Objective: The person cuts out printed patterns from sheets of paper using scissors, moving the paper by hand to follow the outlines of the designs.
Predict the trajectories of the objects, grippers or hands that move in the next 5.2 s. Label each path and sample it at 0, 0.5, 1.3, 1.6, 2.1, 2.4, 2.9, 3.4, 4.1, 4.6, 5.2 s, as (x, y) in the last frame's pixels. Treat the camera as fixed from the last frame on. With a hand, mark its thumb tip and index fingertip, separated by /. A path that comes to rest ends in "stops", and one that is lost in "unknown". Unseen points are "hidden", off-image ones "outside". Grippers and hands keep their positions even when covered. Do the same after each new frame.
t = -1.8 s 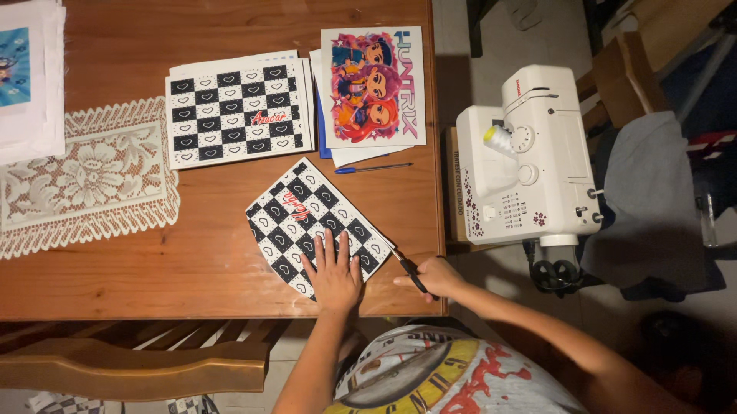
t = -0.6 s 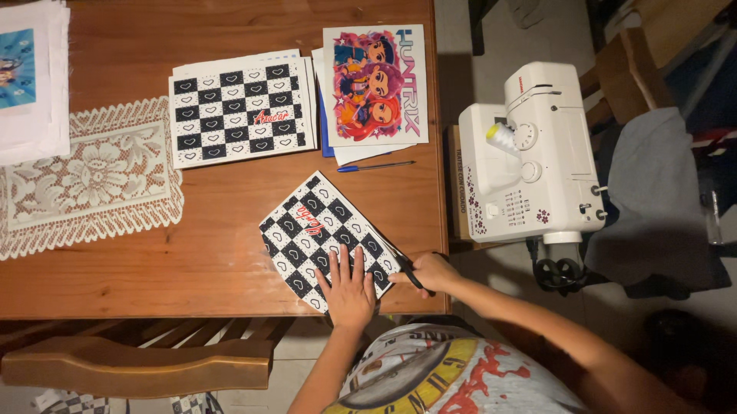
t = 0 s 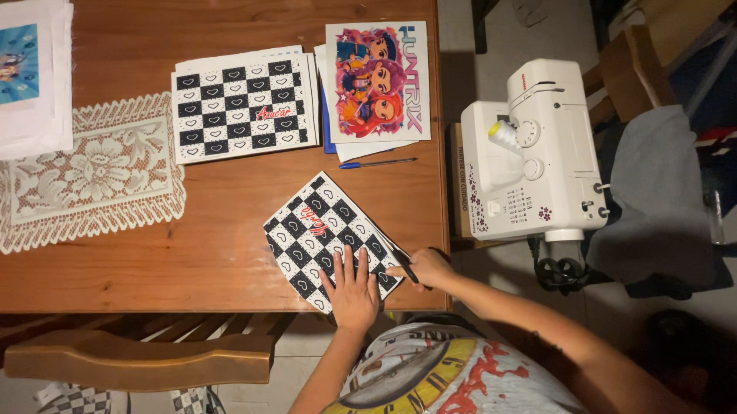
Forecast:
checkered heart sheet with red 'Yerba' lettering: (333, 244) (334, 246) (341, 256) (343, 259) (347, 262) (348, 264) (352, 269) (355, 270) (356, 270) (353, 273) (339, 268)
black-handled scissors: (402, 261) (404, 261) (401, 258) (398, 256) (395, 253) (395, 252) (389, 248) (385, 245) (375, 233) (377, 221) (402, 235)
left hand: (374, 274)/(364, 248) (350, 244)/(336, 219) (356, 254)/(344, 229) (359, 257)/(346, 231) (363, 262)/(351, 237) (364, 264)/(352, 238) (367, 269)/(357, 242) (369, 270)/(359, 244) (370, 272)/(360, 245) (369, 272)/(361, 244) (366, 266)/(355, 235)
right hand: (389, 275)/(412, 282) (402, 278)/(414, 286) (396, 267)/(404, 281) (387, 273)/(407, 282) (391, 266)/(404, 279) (390, 264)/(402, 276) (386, 260)/(397, 272) (381, 254)/(391, 267) (374, 245)/(380, 256) (383, 235)/(388, 241) (398, 251)/(406, 260)

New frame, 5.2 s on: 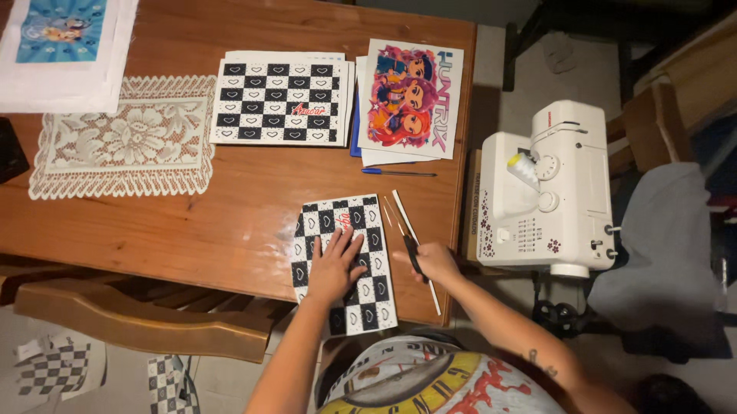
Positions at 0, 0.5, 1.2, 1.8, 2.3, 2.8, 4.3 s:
checkered heart sheet with red 'Yerba' lettering: (343, 266) (334, 257) (335, 257) (332, 259) (339, 247) (344, 234) (347, 233)
black-handled scissors: (409, 244) (409, 238) (355, 206) (393, 218) (428, 305) (393, 315) (381, 317)
long thin paper strip: (417, 251) (407, 262) (293, 339) (212, 394) stops
left hand: (369, 268)/(363, 237) (383, 249)/(384, 250) (90, 387)/(77, 373) (344, 317)/(352, 339) (314, 304)/(325, 302) (332, 303)/(309, 294) (351, 304)/(334, 283)
right hand: (403, 259)/(409, 269) (402, 255)/(406, 253) (380, 218)/(374, 201) (389, 238)/(407, 233) (427, 325)/(445, 330) (391, 338)/(412, 335) (375, 339)/(398, 340)

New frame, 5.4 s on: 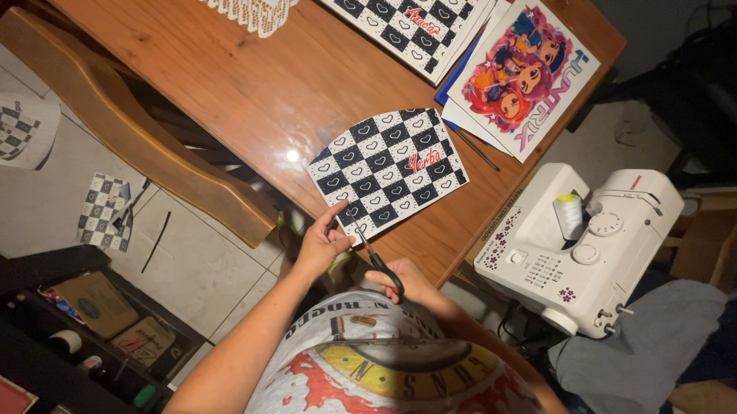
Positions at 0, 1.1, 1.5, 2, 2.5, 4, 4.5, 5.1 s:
checkered heart sheet with red 'Yerba' lettering: (387, 171) (399, 196) (403, 200) (406, 202) (402, 203) (362, 153) (367, 155) (371, 158)
black-handled scissors: (375, 260) (401, 242) (398, 244) (395, 248) (411, 244) (403, 229) (406, 269) (399, 261)
small white paper corner scrap: hidden hidden hidden (347, 252) (317, 259) hidden hidden hidden
left hand: (352, 244)/(343, 208) (349, 254)/(353, 208) (349, 255)/(358, 210) (350, 258)/(359, 212) (311, 262)/(315, 227) (354, 222)/(345, 218) (367, 235)/(361, 203) (370, 241)/(363, 204)
right hand: (366, 276)/(383, 287) (406, 264)/(423, 256) (399, 268)/(420, 257) (393, 274)/(417, 259) (406, 267)/(432, 255) (385, 248)/(396, 253) (395, 290)/(410, 302) (388, 279)/(407, 291)

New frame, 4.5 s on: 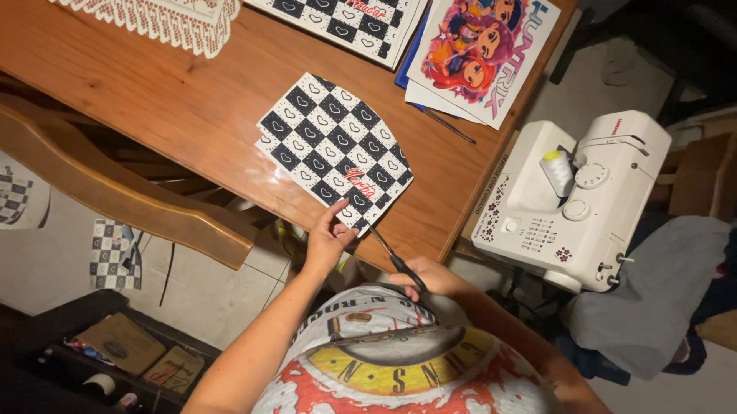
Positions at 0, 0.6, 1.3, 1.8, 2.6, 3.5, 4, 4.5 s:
checkered heart sheet with red 'Yerba' lettering: (334, 153) (337, 155) (338, 150) (349, 154) (365, 171) stops
black-handled scissors: (395, 259) (387, 252) (386, 251) (404, 245) (387, 233) (385, 236) (386, 241) (403, 232)
small dark paper corner scrap: hidden hidden hidden hidden hidden hidden (350, 255) (301, 271)
left hand: (355, 232)/(342, 201) (357, 236)/(344, 202) (357, 231)/(342, 199) (348, 238)/(342, 200) (347, 252)/(347, 214) (353, 256)/(354, 215) (352, 262)/(351, 213) (299, 281)/(299, 244)
right hand: (388, 281)/(406, 290) (378, 272)/(400, 280) (376, 270)/(398, 280) (408, 266)/(431, 261) (397, 254)/(418, 237) (397, 259)/(418, 240) (396, 265)/(418, 243) (406, 251)/(426, 239)

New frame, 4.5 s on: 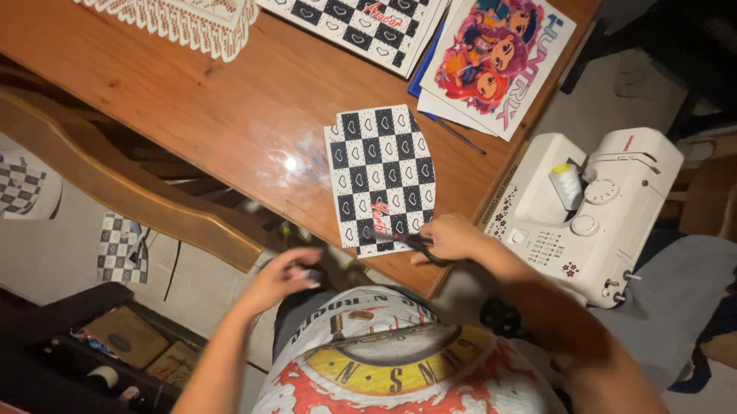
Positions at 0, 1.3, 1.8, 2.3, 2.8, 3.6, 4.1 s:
black-handled scissors: (412, 241) (434, 224) (402, 258) (396, 252) (396, 251) (397, 245) (395, 254)
left hand: (307, 285)/(308, 248) (331, 223)/(331, 227) (368, 212)/(366, 219) (373, 214)/(372, 224) (374, 214)/(375, 221) (376, 219)/(376, 224) (360, 204)/(360, 211)
right hand: (415, 260)/(435, 249) (411, 233)/(422, 228) (389, 270)/(396, 289) (378, 259)/(386, 279) (379, 263)/(391, 283) (382, 256)/(392, 277) (377, 262)/(385, 281)

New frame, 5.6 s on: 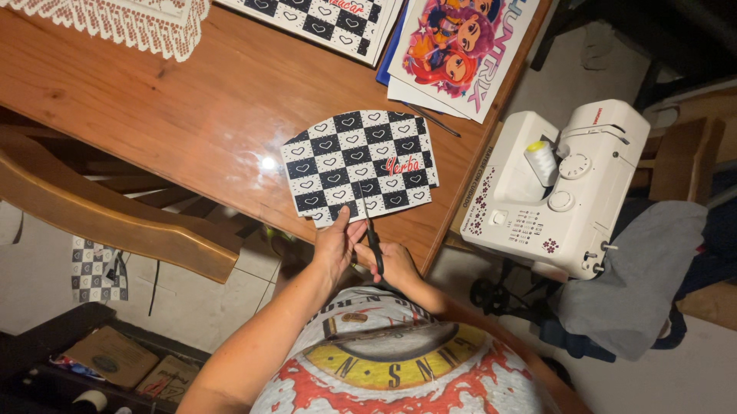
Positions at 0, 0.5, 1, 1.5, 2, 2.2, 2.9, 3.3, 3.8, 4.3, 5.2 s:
checkered heart sheet with red 'Yerba' lettering: (359, 166) (335, 164) (346, 176) (349, 181) (346, 182) (343, 180) (353, 188) (356, 190) (358, 191) (358, 191) (194, 87)
black-handled scissors: (372, 236) (396, 258) (390, 234) (387, 234) (381, 239) (379, 238) (375, 240) (372, 239) (383, 251) (427, 196) (401, 204)
left hand: (347, 206)/(351, 213) (312, 190)/(311, 196) (334, 213)/(327, 207) (344, 227)/(337, 217) (330, 223)/(299, 188) (326, 224)/(315, 195) (337, 231)/(319, 194) (341, 234)/(319, 190) (195, 306)/(194, 283) (114, 209)/(98, 186) (125, 58)/(102, 33)
right hand: (354, 246)/(370, 268) (384, 278)/(405, 282) (387, 250)/(405, 256) (384, 255)/(405, 254) (377, 261)/(398, 259) (376, 261)/(399, 260) (367, 263)/(392, 263) (364, 262)/(388, 262) (396, 269)/(406, 262) (413, 206)/(435, 197) (394, 210)/(417, 189)

